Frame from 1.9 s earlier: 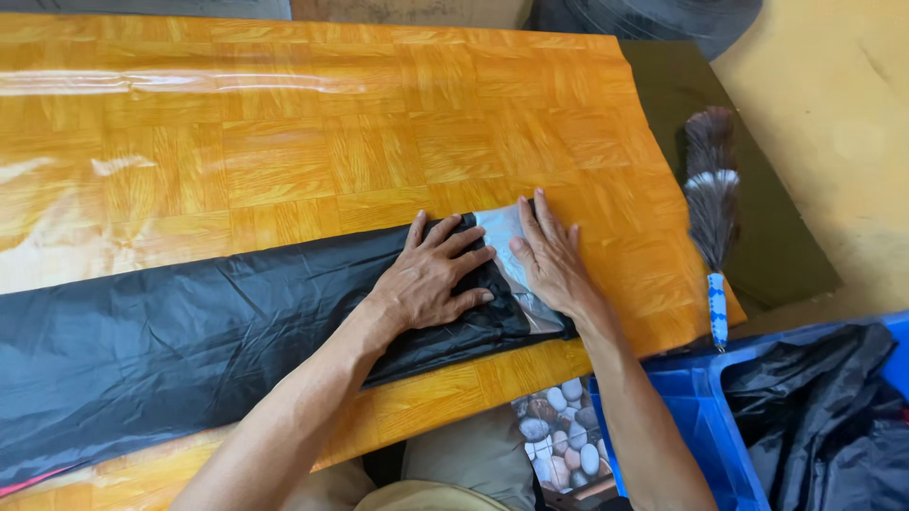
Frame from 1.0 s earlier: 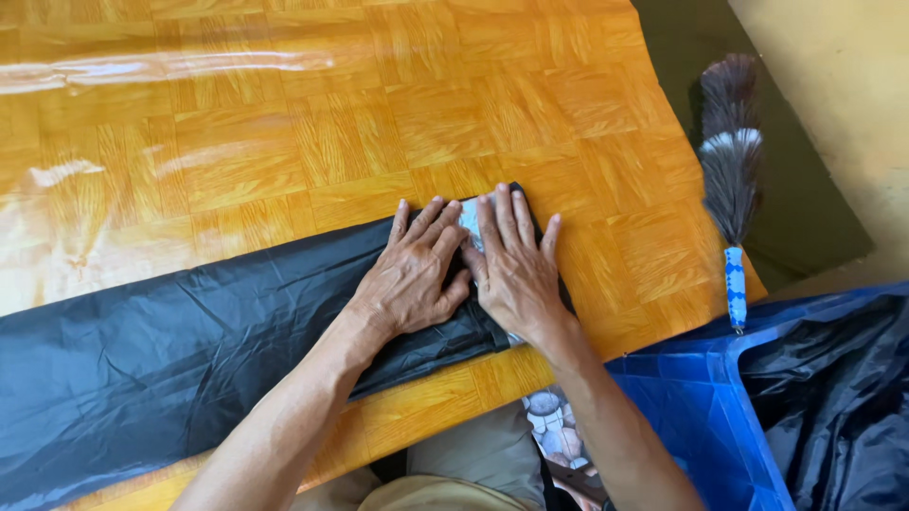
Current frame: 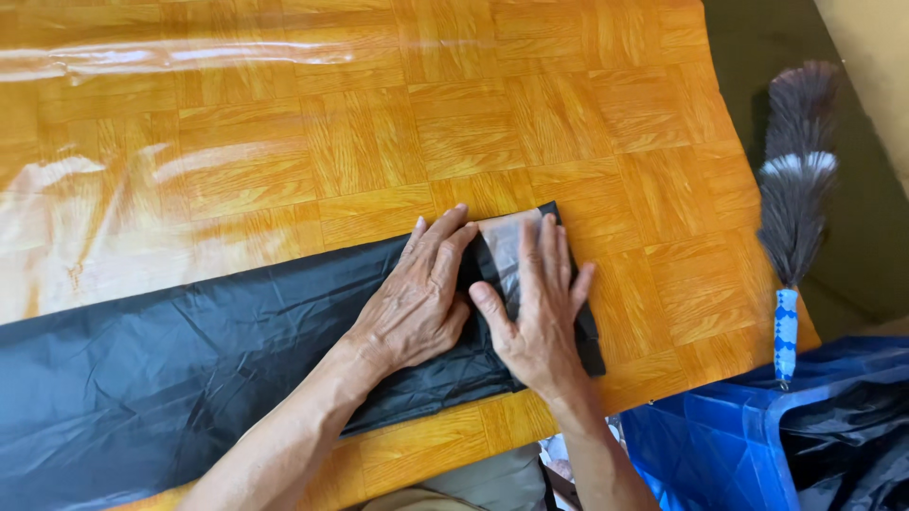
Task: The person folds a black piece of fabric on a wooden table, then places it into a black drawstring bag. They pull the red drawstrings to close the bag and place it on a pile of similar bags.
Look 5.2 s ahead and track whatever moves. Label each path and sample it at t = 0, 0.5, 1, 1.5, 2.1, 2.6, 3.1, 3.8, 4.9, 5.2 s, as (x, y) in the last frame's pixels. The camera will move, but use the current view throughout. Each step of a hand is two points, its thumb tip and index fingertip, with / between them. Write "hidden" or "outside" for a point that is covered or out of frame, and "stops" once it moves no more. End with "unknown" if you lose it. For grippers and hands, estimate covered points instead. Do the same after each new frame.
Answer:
black fabric cover with red and silver panels: (227, 362) (206, 380) (198, 380) (208, 387) (205, 389) (214, 389) (188, 397) (197, 388) (119, 422) (89, 446)
left hand: (455, 299)/(479, 226) (475, 312)/(453, 243) (490, 362)/(459, 253) (467, 335)/(478, 248) (477, 320)/(477, 256) (480, 324)/(482, 261) (482, 330)/(479, 261) (478, 336)/(456, 262) (403, 253)/(439, 257) (423, 285)/(413, 283)
right hand: (476, 287)/(524, 222) (598, 253)/(563, 224) (503, 279)/(523, 230) (481, 281)/(521, 225) (478, 299)/(500, 229) (476, 302)/(500, 240) (513, 316)/(578, 248) (483, 347)/(542, 317) (491, 403)/(467, 364) (483, 427)/(455, 353)

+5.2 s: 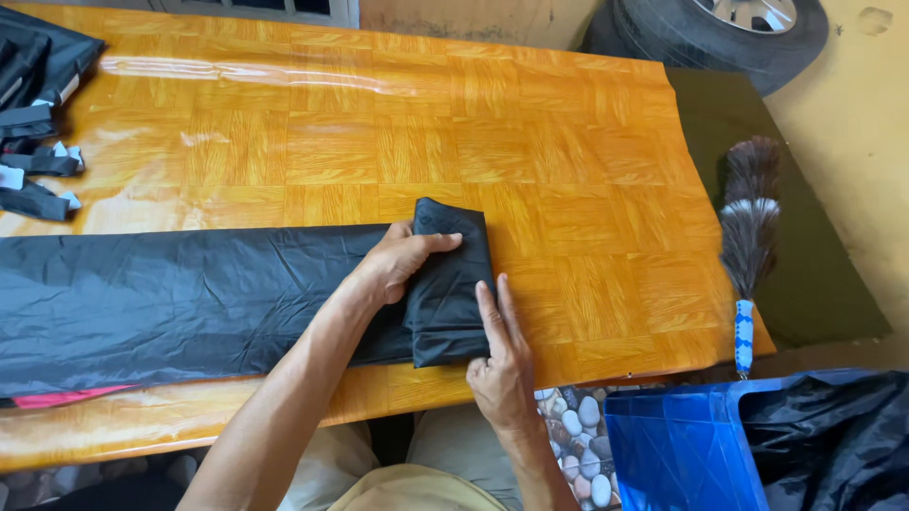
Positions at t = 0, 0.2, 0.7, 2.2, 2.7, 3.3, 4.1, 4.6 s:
black fabric cover with red and silver panels: (220, 302) (226, 304) (192, 302) (187, 307) (188, 309) (309, 261) stops
left hand: (464, 236)/(455, 238) (454, 239)/(450, 241) (441, 208)/(449, 226) (407, 283)/(397, 233) (405, 280)/(381, 231) (482, 258)/(479, 210) stops
right hand: (495, 359)/(483, 282) (496, 356)/(473, 288) (435, 254)/(449, 209) (421, 259)/(444, 208) (420, 259)/(437, 220) (490, 243)/(507, 210) (489, 254)/(502, 210) (474, 278)/(505, 219)

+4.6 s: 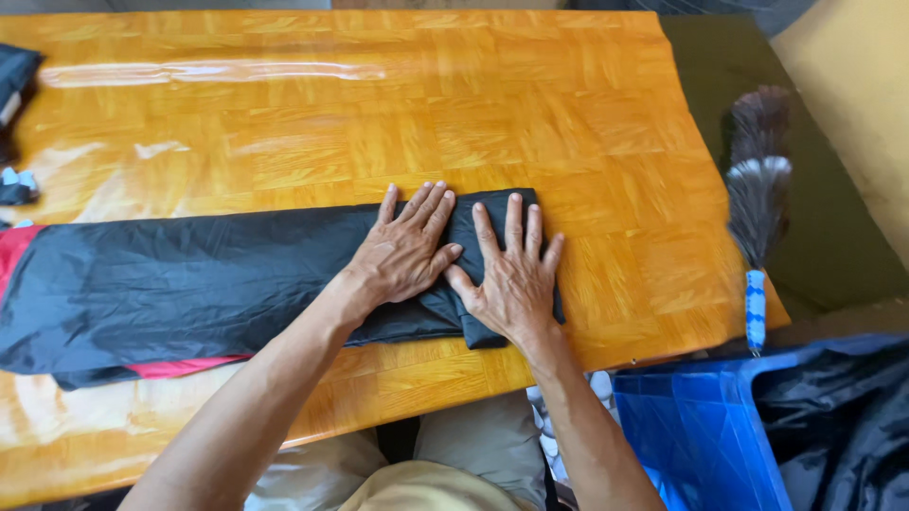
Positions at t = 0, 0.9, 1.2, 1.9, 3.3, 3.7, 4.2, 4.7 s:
black fabric cover with red and silver panels: (263, 277) (289, 280) (279, 281) (275, 284) (206, 295) (216, 294) (214, 295) (223, 298)
left hand: (460, 250)/(451, 197) (312, 291)/(238, 221) (466, 267)/(478, 212) (460, 275)/(455, 212) (379, 201)/(368, 163) (363, 189)/(366, 158) (302, 180)/(303, 132) (345, 251)/(336, 210)
right hand: (451, 274)/(478, 206) (443, 273)/(462, 213) (453, 275)/(469, 219) (462, 268)/(504, 192) (410, 365)/(381, 289) (352, 225)/(371, 187) (333, 235)/(353, 194) (403, 227)/(415, 178)

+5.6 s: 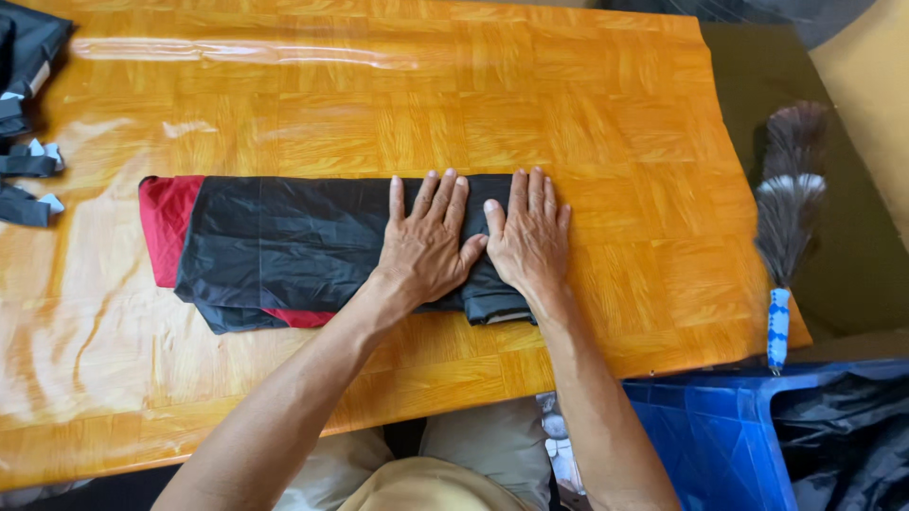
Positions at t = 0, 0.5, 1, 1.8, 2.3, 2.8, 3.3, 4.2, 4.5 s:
black fabric cover with red and silver panels: (348, 248) (350, 248) (344, 247) (309, 255) (304, 256) (314, 253) (319, 259) (335, 264) (341, 257)
left hand: (487, 239)/(463, 183) (475, 243)/(463, 187) (467, 246)/(454, 190) (444, 289)/(434, 213) (456, 315)/(434, 209) (457, 312)/(434, 205) (454, 311)/(428, 208) (277, 296)/(214, 309) (278, 234)/(234, 255)
right hand: (491, 205)/(518, 174) (469, 214)/(466, 174) (459, 216)/(461, 181) (409, 304)/(439, 225) (479, 309)/(495, 250) (481, 159)/(485, 166) (456, 173)/(465, 156) (411, 222)/(419, 183) (411, 220)/(419, 183)

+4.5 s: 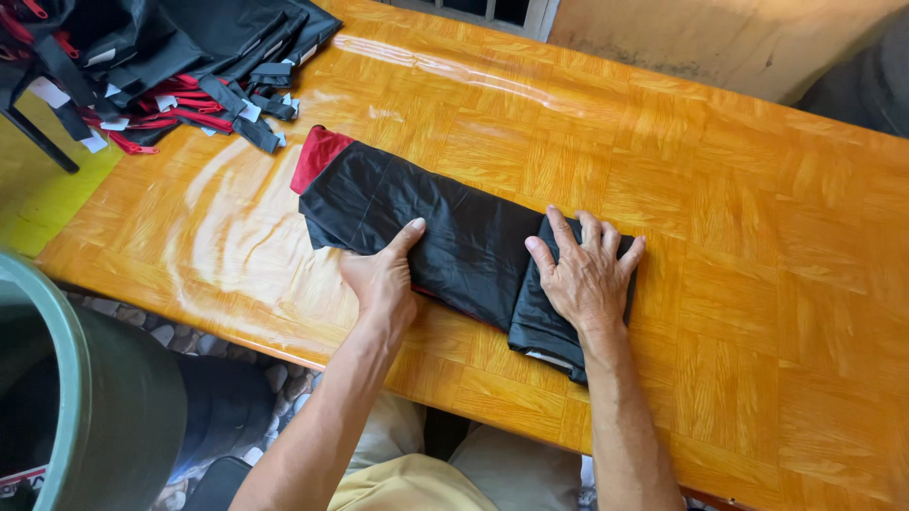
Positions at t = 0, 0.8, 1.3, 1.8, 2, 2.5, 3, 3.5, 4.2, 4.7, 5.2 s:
black fabric cover with red and silver panels: (462, 248) (518, 271) (514, 277) (519, 278) (517, 278) (513, 279) (515, 274) (515, 274) (515, 277) (519, 272) (495, 259)
left hand: (426, 210)/(385, 216) (422, 263)/(474, 228) (501, 225)/(471, 256) (509, 262)/(532, 232) (514, 271)/(535, 235) (514, 280)/(546, 237) (514, 281)/(547, 231) (535, 289)/(553, 228) (529, 286)/(544, 234) (512, 280)/(537, 228) (491, 273)/(502, 237)
right hand: (531, 240)/(551, 212) (534, 244)/(553, 214) (540, 248)/(555, 216) (547, 239)/(559, 207) (557, 234)/(568, 202) (558, 236)/(566, 202) (547, 235)/(553, 203) (549, 244)/(571, 203) (584, 276)/(652, 255) (662, 231)/(684, 214) (568, 168)/(542, 195)

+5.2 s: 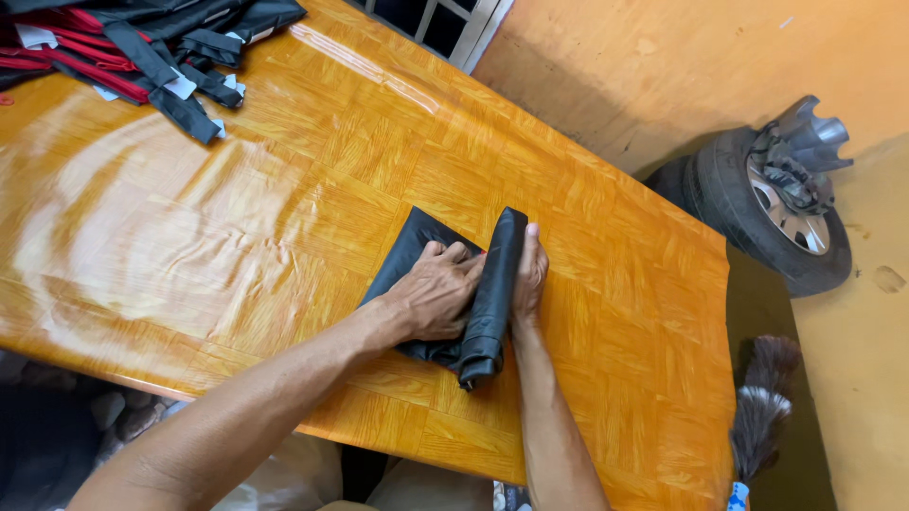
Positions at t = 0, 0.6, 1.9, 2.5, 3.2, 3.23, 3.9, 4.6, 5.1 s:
black fabric cover with red and silver panels: (462, 298) (435, 299) (491, 346) (481, 315) (477, 316) (477, 314) (489, 315) (536, 365) (519, 397)
left hand: (465, 314)/(479, 281) (433, 302)/(444, 269) (464, 332)/(448, 274) (466, 265)/(439, 208) (452, 253)/(439, 240) (452, 253)/(438, 240) (432, 280)/(428, 278) (548, 404)/(543, 240) (531, 419)/(520, 296)
right hand: (535, 223)/(504, 241) (461, 212)/(461, 232) (564, 304)/(551, 317) (470, 280)/(509, 248) (469, 291)/(501, 252) (467, 290)/(500, 252) (455, 344)/(473, 294) (551, 382)/(578, 319) (564, 388)/(561, 356)

